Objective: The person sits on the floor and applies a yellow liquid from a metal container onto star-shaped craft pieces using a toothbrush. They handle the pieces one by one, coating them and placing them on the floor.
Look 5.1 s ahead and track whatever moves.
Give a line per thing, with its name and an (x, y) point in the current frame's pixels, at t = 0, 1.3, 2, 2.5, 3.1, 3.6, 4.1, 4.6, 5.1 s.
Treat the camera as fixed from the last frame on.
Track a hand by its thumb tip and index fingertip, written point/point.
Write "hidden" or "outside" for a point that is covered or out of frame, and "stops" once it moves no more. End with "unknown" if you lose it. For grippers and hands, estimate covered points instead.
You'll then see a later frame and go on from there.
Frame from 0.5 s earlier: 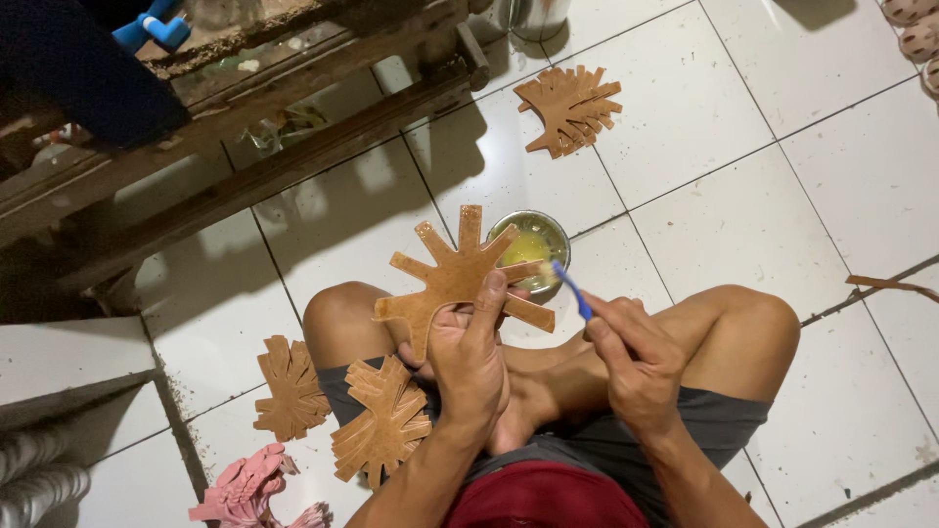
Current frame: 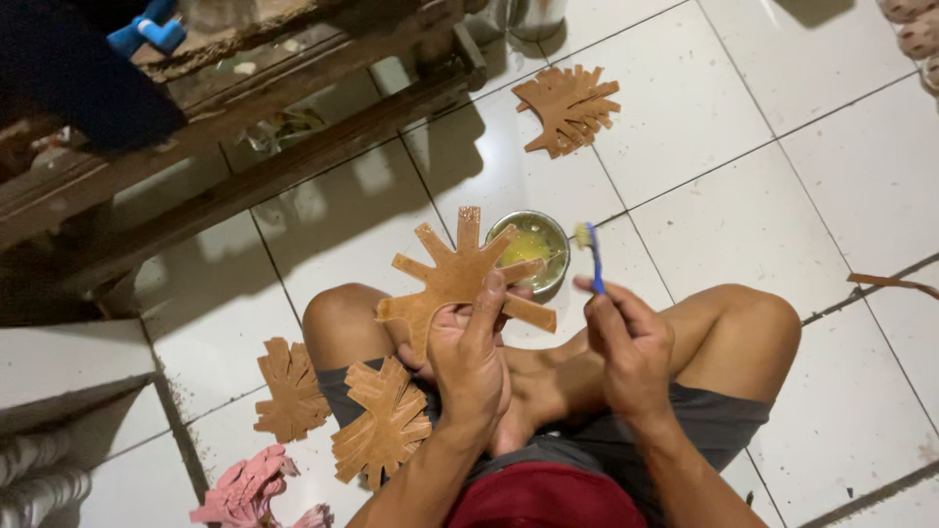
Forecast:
blue toothbrush: (597, 267) (571, 289) (678, 249) (654, 242) (730, 220) (688, 219) (676, 228) (671, 227) (569, 255)
brown star-shaped craft piece: (459, 277) (450, 269) (550, 221) (549, 260) (510, 187) (531, 127) (531, 129) (532, 127) (539, 114)
left hand: (494, 281)/(501, 257) (484, 276)/(505, 266) (525, 254)/(527, 241) (516, 299)/(518, 278) (479, 206)/(483, 206) (515, 140)/(515, 138) (516, 144)/(513, 141) (517, 146)/(517, 147) (328, 258)/(318, 247)
right hand: (586, 302)/(575, 284) (593, 310)/(587, 287) (686, 270)/(683, 245) (665, 259)/(662, 234) (734, 233)/(726, 225) (694, 235)/(689, 228) (683, 241)/(680, 234) (678, 242)/(676, 235) (588, 270)/(579, 254)

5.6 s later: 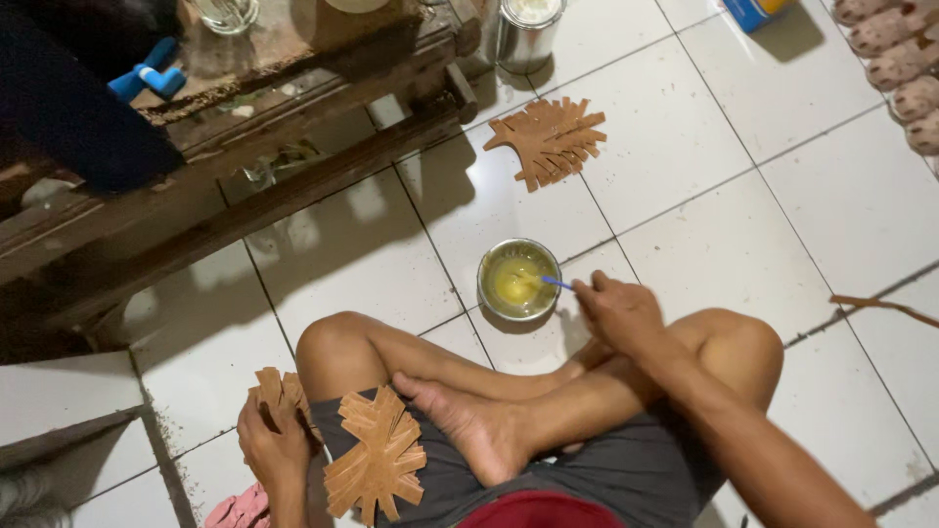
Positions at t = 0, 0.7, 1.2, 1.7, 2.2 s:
blue toothbrush: (563, 285) (788, 242) (603, 287) (514, 355) (527, 325)
brown star-shaped craft piece: (376, 455) (376, 455) (384, 442) (429, 435) (411, 423)
left hand: (288, 401)/(255, 393) (399, 463)/(376, 446) (398, 465)/(357, 430) (422, 424)/(420, 415) (290, 413)/(276, 411)
right hand: (588, 298)/(586, 293) (794, 270)/(789, 253) (616, 308)/(607, 287) (542, 377)/(527, 351) (548, 346)/(536, 321)

